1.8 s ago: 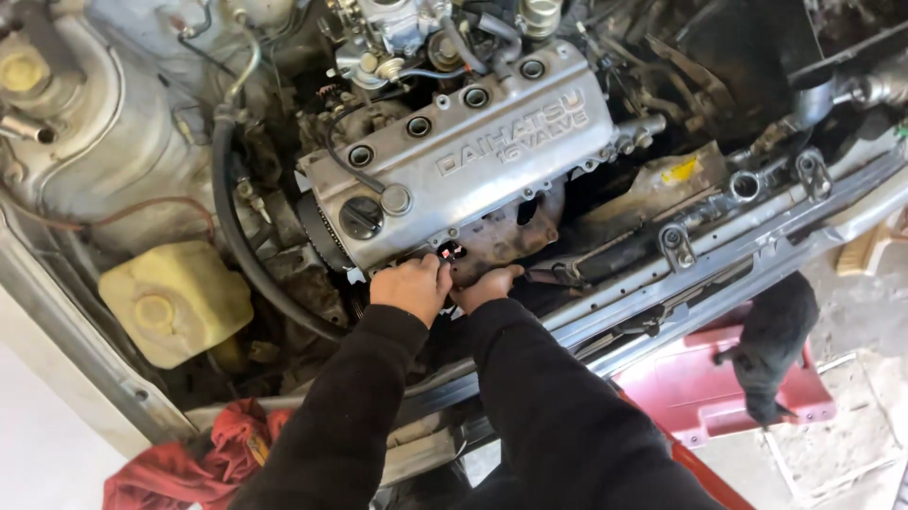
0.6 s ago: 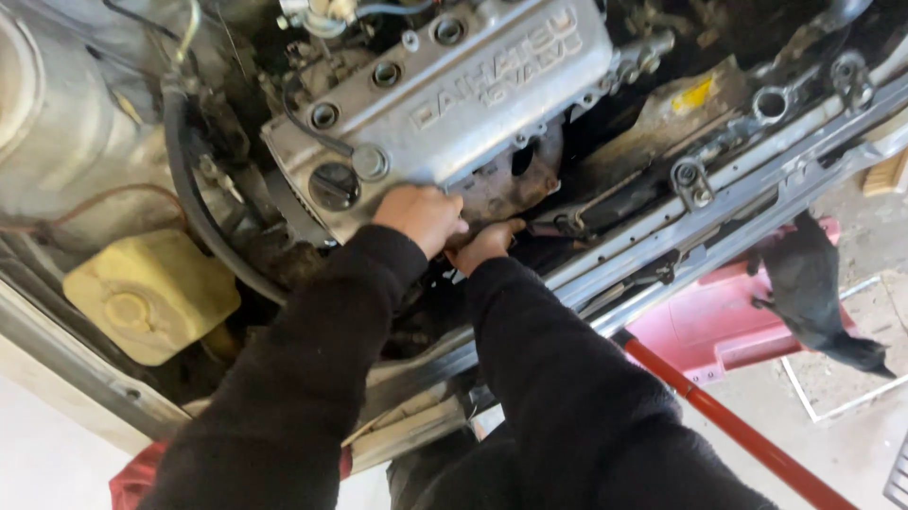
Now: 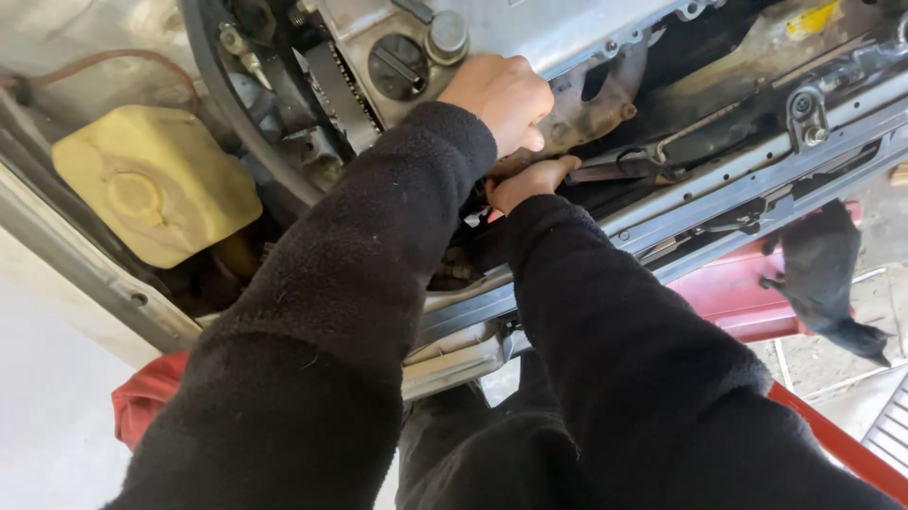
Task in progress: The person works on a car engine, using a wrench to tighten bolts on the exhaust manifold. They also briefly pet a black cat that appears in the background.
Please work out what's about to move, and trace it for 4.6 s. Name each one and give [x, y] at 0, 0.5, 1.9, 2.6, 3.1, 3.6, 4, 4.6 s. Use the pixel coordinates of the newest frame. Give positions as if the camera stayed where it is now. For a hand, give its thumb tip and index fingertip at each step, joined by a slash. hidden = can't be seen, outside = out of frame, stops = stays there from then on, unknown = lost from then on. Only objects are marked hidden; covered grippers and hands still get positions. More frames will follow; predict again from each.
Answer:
left hand: [533, 143]/[503, 129] [543, 138]/[508, 137] [509, 156]/[499, 135] [509, 156]/[500, 134] [511, 158]/[499, 134] [512, 158]/[499, 137] stops
right hand: [575, 151]/[522, 140] [578, 168]/[531, 132] [587, 156]/[541, 132] [591, 152]/[551, 136] [589, 155]/[546, 137] [593, 158]/[554, 138] [593, 158]/[545, 137] [595, 161]/[551, 141]

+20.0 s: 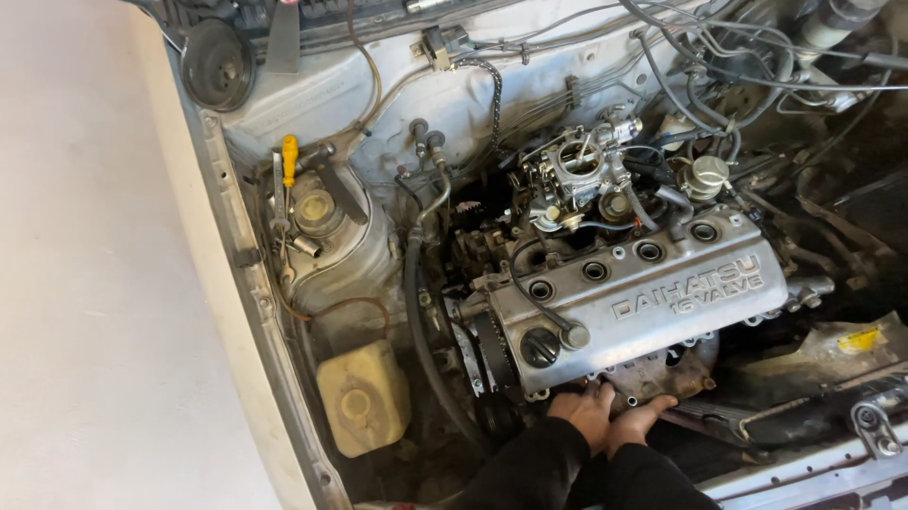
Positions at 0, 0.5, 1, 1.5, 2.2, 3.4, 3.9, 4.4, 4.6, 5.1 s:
thin metal tube: [624, 397] [627, 398] [634, 394] [635, 390] [644, 388] [628, 382] [616, 378] stops
left hand: [611, 416]/[604, 393] [609, 417]/[603, 390] [612, 407]/[608, 387] [612, 401]/[606, 384] [617, 398]/[613, 382] [604, 396]/[603, 374] stops
right hand: [675, 399]/[633, 377] [676, 400]/[633, 378] [684, 391]/[644, 372] [687, 388]/[652, 369] [708, 385]/[660, 369] [677, 385]/[633, 366] [666, 385]/[624, 357] stops

